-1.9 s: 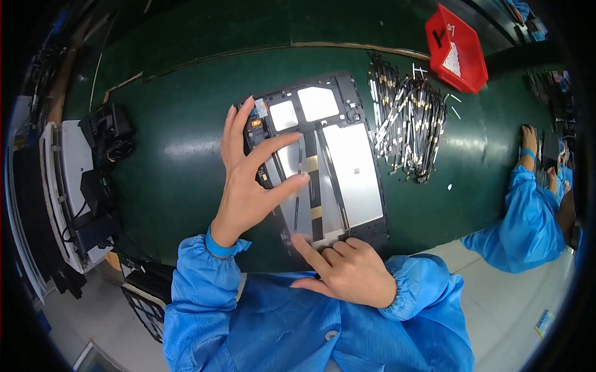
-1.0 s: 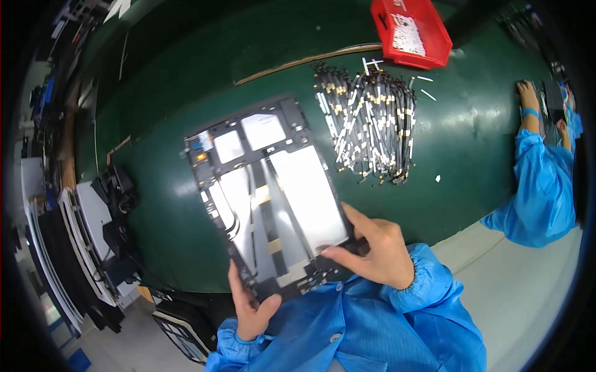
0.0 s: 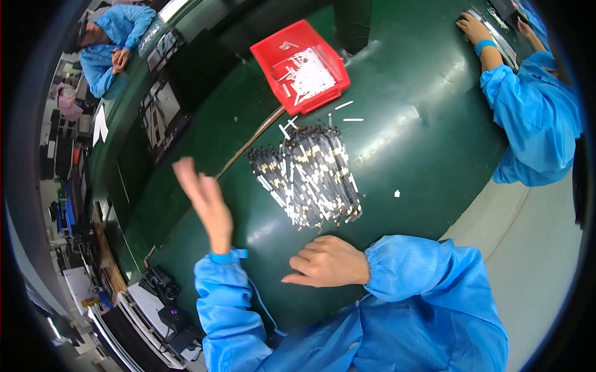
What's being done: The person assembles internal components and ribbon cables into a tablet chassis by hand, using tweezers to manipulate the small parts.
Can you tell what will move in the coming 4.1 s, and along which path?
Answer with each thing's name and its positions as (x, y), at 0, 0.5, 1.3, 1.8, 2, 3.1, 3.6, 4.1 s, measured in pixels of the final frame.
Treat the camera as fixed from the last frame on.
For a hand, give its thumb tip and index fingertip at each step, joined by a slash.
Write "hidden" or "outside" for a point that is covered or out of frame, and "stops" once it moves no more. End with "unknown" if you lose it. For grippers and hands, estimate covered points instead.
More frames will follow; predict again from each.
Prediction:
black tweezers: (363, 200) (373, 160) (362, 156) stops
left hand: (210, 176)/(182, 159) (309, 226)/(272, 180) (357, 218)/(332, 174) (351, 226)/(339, 184) (345, 222)/(334, 185) unknown
right hand: (287, 281)/(309, 268) (359, 155)/(364, 143) (345, 148)/(342, 139) (346, 150)/(344, 143) stops

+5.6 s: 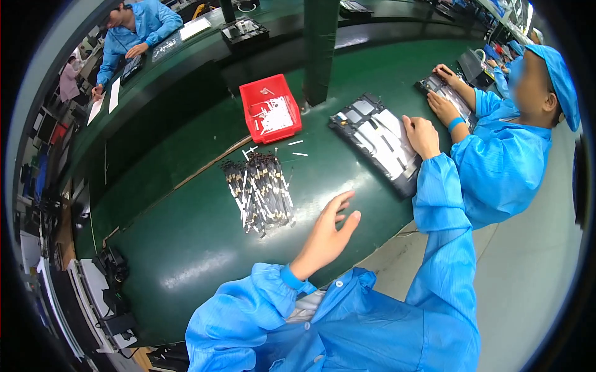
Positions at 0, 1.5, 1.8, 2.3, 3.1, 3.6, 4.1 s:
tablet chassis: (380, 141) (201, 246) (198, 238) (190, 241) (186, 245) (188, 245) (190, 252)
thin black ribbon cable: hidden hidden hidden hidden (263, 185) (265, 203) (268, 226)
left hand: (361, 220)/(355, 194) (225, 292)/(195, 279) (230, 294)/(195, 281) (230, 297)/(207, 281) (225, 299)/(216, 291) (225, 300)/(217, 291) (236, 323)/(226, 301)
right hand: (404, 118)/(410, 126) (272, 205)/(283, 205) (276, 207)/(286, 206) (284, 213)/(286, 213) (287, 189)/(291, 186) (282, 130)/(286, 128) (250, 260)/(254, 258)

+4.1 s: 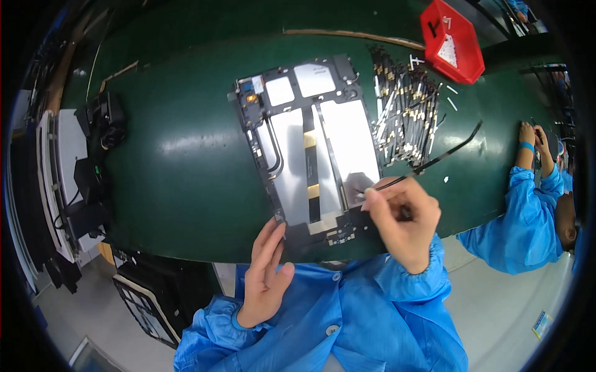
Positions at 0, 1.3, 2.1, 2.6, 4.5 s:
thin black ribbon cable: (426, 166) (330, 175) (299, 166) (282, 168) (280, 225)
black tweezers: (402, 214) (309, 222) (298, 225) (294, 224) (314, 263)
left hand: (287, 263)/(279, 226) (270, 223)/(246, 189) (269, 222)/(248, 190) (269, 223)/(253, 193) (267, 249)/(269, 238)
right hand: (368, 192)/(376, 192) (302, 227)/(305, 217) (299, 228)/(301, 219) (297, 232)/(298, 219) (288, 246)/(284, 238)

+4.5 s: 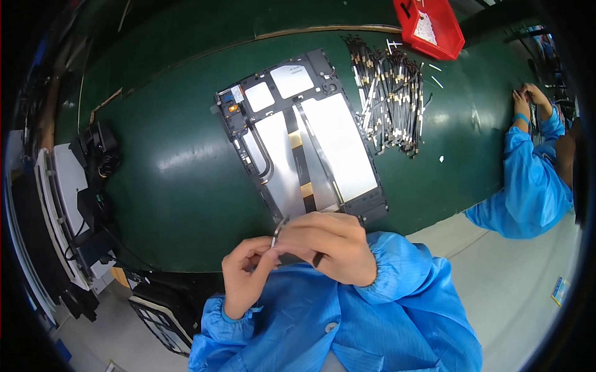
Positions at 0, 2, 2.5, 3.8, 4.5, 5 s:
thin black ribbon cable: (280, 226) (277, 199) (280, 202) (291, 189) (294, 181) (295, 180)
left hand: (272, 251)/(273, 240) (282, 201)/(276, 192) (284, 203)/(278, 195) (287, 190)/(287, 182) (286, 187)/(289, 172) unknown
right hand: (290, 246)/(284, 238) (314, 232)/(301, 216) stops

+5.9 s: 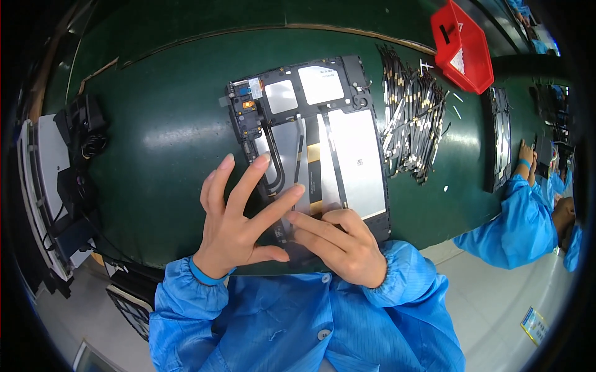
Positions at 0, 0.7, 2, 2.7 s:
tablet chassis: (314, 153) (314, 153) (312, 160) (319, 172)
thin black ribbon cable: (298, 167) (300, 169) (290, 169) (224, 164)
black tweezers: hidden hidden (393, 213) (396, 242)
left hand: (296, 262)/(288, 193) (293, 174)/(296, 136) (272, 229)/(256, 202) (213, 259)/(197, 212)
right hand: (311, 245)/(303, 232) (324, 247)/(324, 224) (366, 200)/(388, 172) (367, 224)/(374, 194)

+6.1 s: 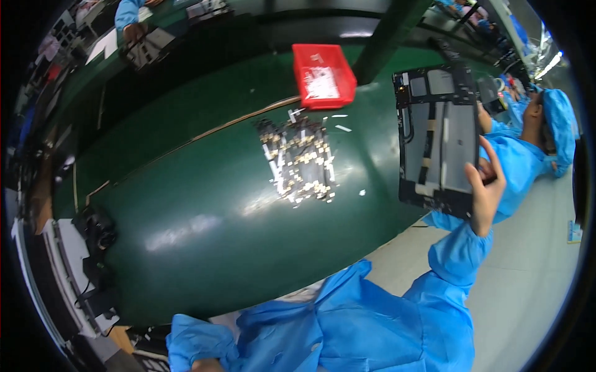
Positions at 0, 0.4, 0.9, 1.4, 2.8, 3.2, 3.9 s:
tablet chassis: (437, 139) (233, 236) (235, 234) (235, 229) (235, 229) (240, 229) (242, 227)
thin black ribbon cable: hidden hidden hidden hidden (262, 293) (284, 253) (288, 274)
black tweezers: hidden (316, 236) (335, 183) (299, 161) (293, 293) (280, 277) (277, 287)
right hand: (463, 164)/(474, 137) (286, 250)/(277, 206) (317, 177)/(326, 176) (295, 162)/(309, 165) (263, 294)/(262, 284) (253, 278)/(255, 270) (254, 286)/(251, 279)

